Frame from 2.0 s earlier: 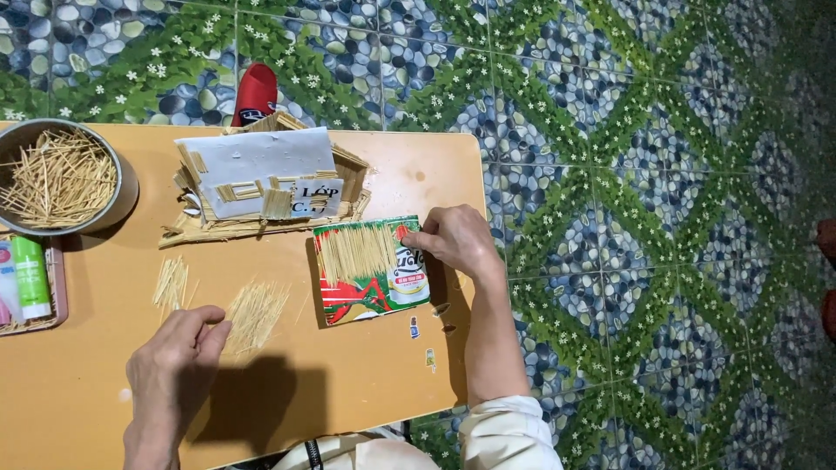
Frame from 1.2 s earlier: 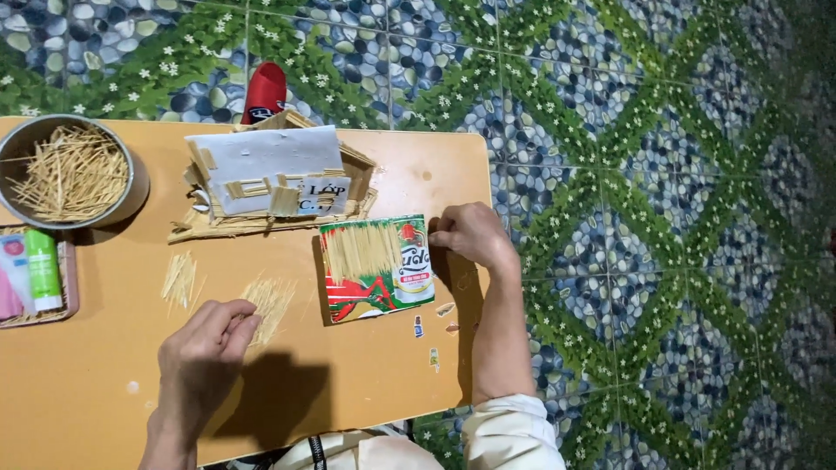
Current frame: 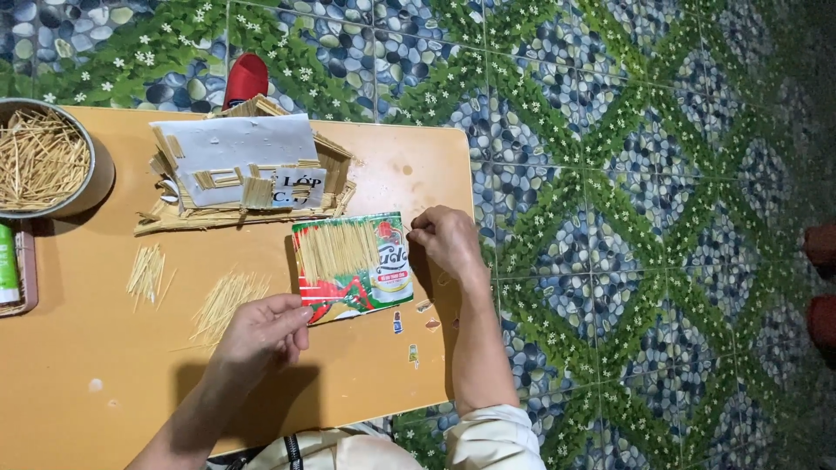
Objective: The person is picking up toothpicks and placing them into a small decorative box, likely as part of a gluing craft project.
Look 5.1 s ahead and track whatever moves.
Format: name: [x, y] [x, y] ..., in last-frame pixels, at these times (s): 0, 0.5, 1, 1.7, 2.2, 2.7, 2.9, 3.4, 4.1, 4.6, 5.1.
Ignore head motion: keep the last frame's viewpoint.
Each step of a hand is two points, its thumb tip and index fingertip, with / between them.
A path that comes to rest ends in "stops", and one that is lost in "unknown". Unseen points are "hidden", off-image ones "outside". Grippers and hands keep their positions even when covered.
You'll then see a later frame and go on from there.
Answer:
green and red printed cardboard with toothpick row: [353, 268] [335, 275] [337, 272] [326, 287] stops
left hand: [303, 314]/[315, 312] [280, 323]/[296, 320] [286, 319]/[302, 318] [281, 348]/[292, 328] [266, 356]/[272, 355] [22, 203]/[28, 216] [70, 224]/[65, 214] [205, 302]/[191, 300] [192, 303]/[167, 299] [195, 299]/[176, 294] [196, 294]/[187, 300]
right hand: [417, 238]/[418, 227] [421, 233]/[424, 235] [429, 240]/[426, 243] [366, 304]/[359, 305] [270, 350]/[272, 353] [353, 303]/[349, 311] [368, 302]/[364, 310] [372, 294]/[370, 302] [368, 296]/[365, 301] [366, 293]/[365, 301] [333, 296]/[329, 303]

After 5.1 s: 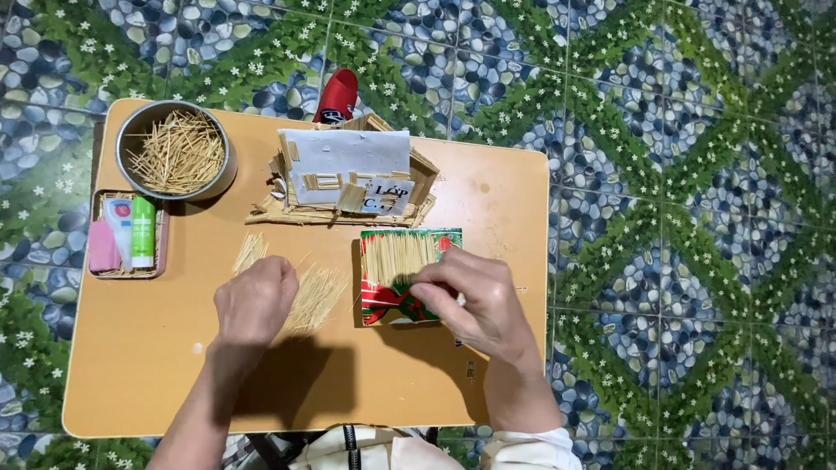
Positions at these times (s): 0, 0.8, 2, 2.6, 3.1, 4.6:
left hand: [289, 273]/[282, 278] [320, 300]/[324, 300] [269, 303]/[265, 303] [265, 301]/[269, 297] [295, 294]/[284, 292] [267, 296]/[265, 294]
right hand: [418, 284]/[413, 290] [459, 251]/[461, 257] [456, 250]/[457, 257] [444, 265]/[438, 270] [441, 271]/[436, 274] [440, 272]/[438, 270]

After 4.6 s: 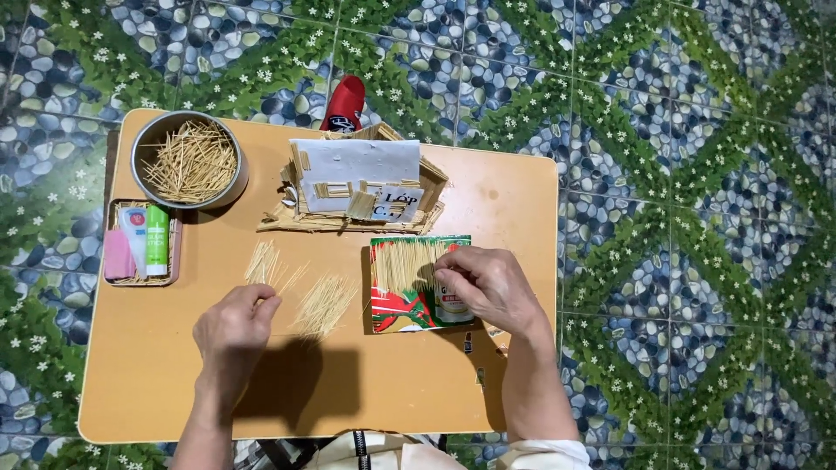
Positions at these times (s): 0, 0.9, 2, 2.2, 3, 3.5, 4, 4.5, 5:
thin wooden toothpick: hidden hidden hidden [279, 292] [354, 305] [389, 282] [445, 263] hidden hidden
left hand: [271, 299]/[269, 298] [281, 300]/[267, 302] [276, 291]/[278, 299] [276, 300]/[277, 308] [352, 322]/[354, 329] [342, 319]/[345, 316] [314, 311]/[315, 310] [303, 290]/[306, 283] [314, 255]/[323, 265]
right hand: [442, 275]/[440, 273] [441, 276]/[439, 272] [438, 276]/[435, 273] [433, 280]/[429, 278] [362, 309]/[359, 312] [400, 288]/[398, 291] [462, 264]/[464, 267] [457, 257]/[466, 271] [456, 259]/[454, 264]

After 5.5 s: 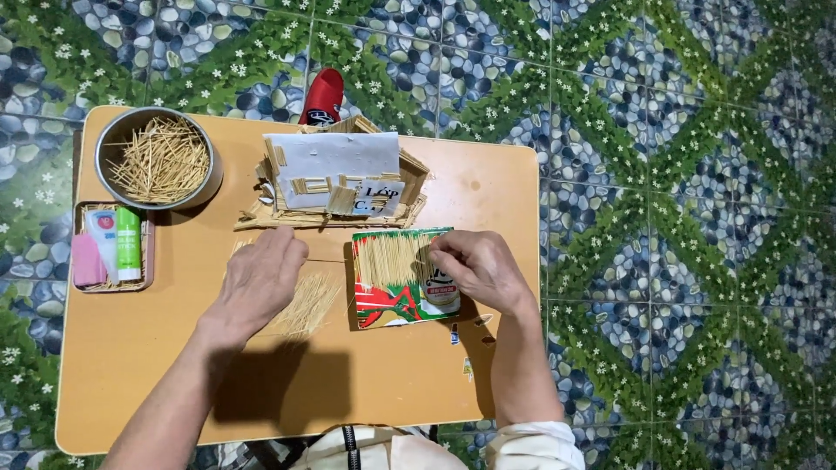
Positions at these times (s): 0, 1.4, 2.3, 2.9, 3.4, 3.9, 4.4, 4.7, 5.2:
left hand: [299, 252]/[299, 259] [260, 296]/[258, 294] [254, 286]/[236, 288] [295, 290]/[263, 275] [285, 290]/[252, 270] [270, 286]/[234, 267] [266, 297]/[244, 296] [257, 293]/[243, 294] [268, 288]/[247, 288]
right hand: [436, 257]/[433, 257] [443, 251]/[451, 262] [445, 249]/[441, 255] stops

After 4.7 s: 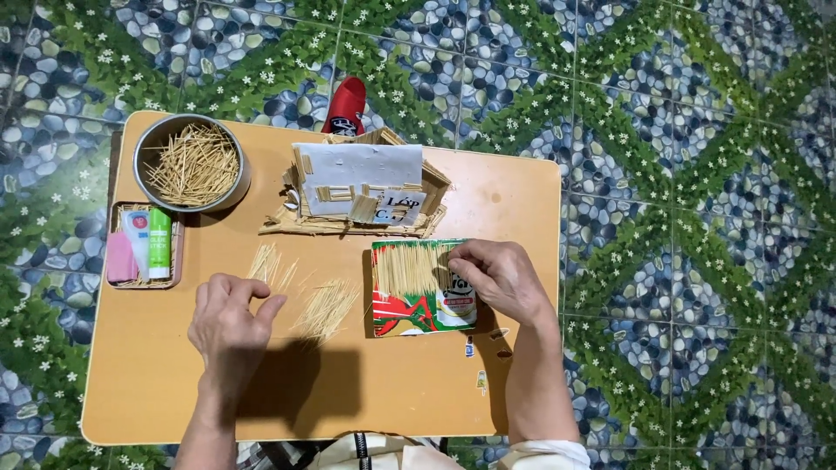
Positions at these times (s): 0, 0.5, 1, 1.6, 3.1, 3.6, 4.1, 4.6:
thin wooden toothpick: hidden hidden [298, 285] [290, 274] [368, 317] [370, 314] stops
left hand: [277, 295]/[264, 295] [288, 290]/[268, 290] [290, 282]/[279, 284] [292, 283]/[286, 284] [352, 322]/[361, 318] [359, 323]/[361, 311] [354, 313]/[357, 303] [350, 318]/[364, 308]
right hand: [456, 264]/[455, 261] [455, 263]/[451, 264] [455, 263]/[452, 266] [451, 265]/[449, 266] [381, 312]/[386, 315] [376, 309]/[386, 313] [377, 306]/[379, 307] [382, 306]/[380, 306]

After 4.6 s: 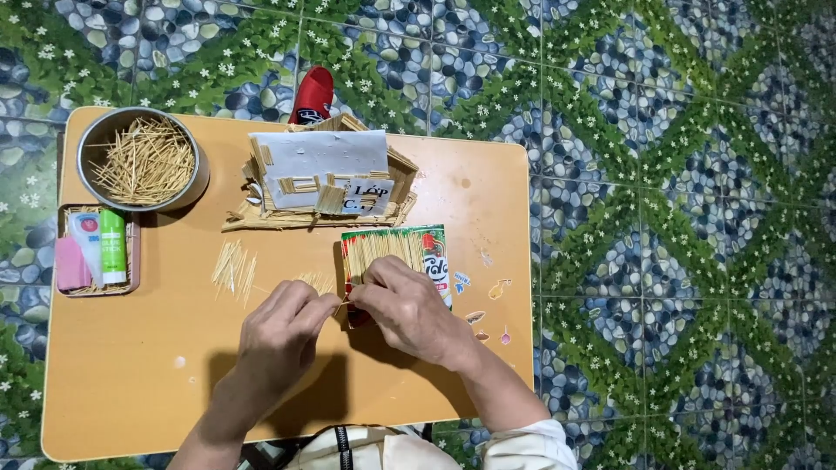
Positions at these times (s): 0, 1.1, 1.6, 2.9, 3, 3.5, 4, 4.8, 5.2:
thin wooden toothpick: [345, 303] [428, 255] [424, 252] hidden hidden hidden hidden hidden hidden
thin wooden toothpick: hidden hidden hidden [249, 273] [248, 273] [353, 328] [427, 258] [416, 253] [415, 255]
left hand: [324, 312]/[338, 301] [280, 304]/[286, 288] [265, 306]/[267, 292] [264, 295]/[253, 298] [264, 295]/[254, 298] [351, 337]/[350, 335] [337, 325]/[338, 319] [260, 311]/[261, 308] [260, 312]/[260, 309]
right hand: [356, 298]/[354, 298] [442, 268]/[437, 257] [441, 264]/[430, 250] [410, 283]/[402, 276] [406, 286]/[399, 279] [356, 336]/[361, 332] [430, 267]/[430, 256] [426, 266]/[420, 256] [428, 271]/[419, 259]

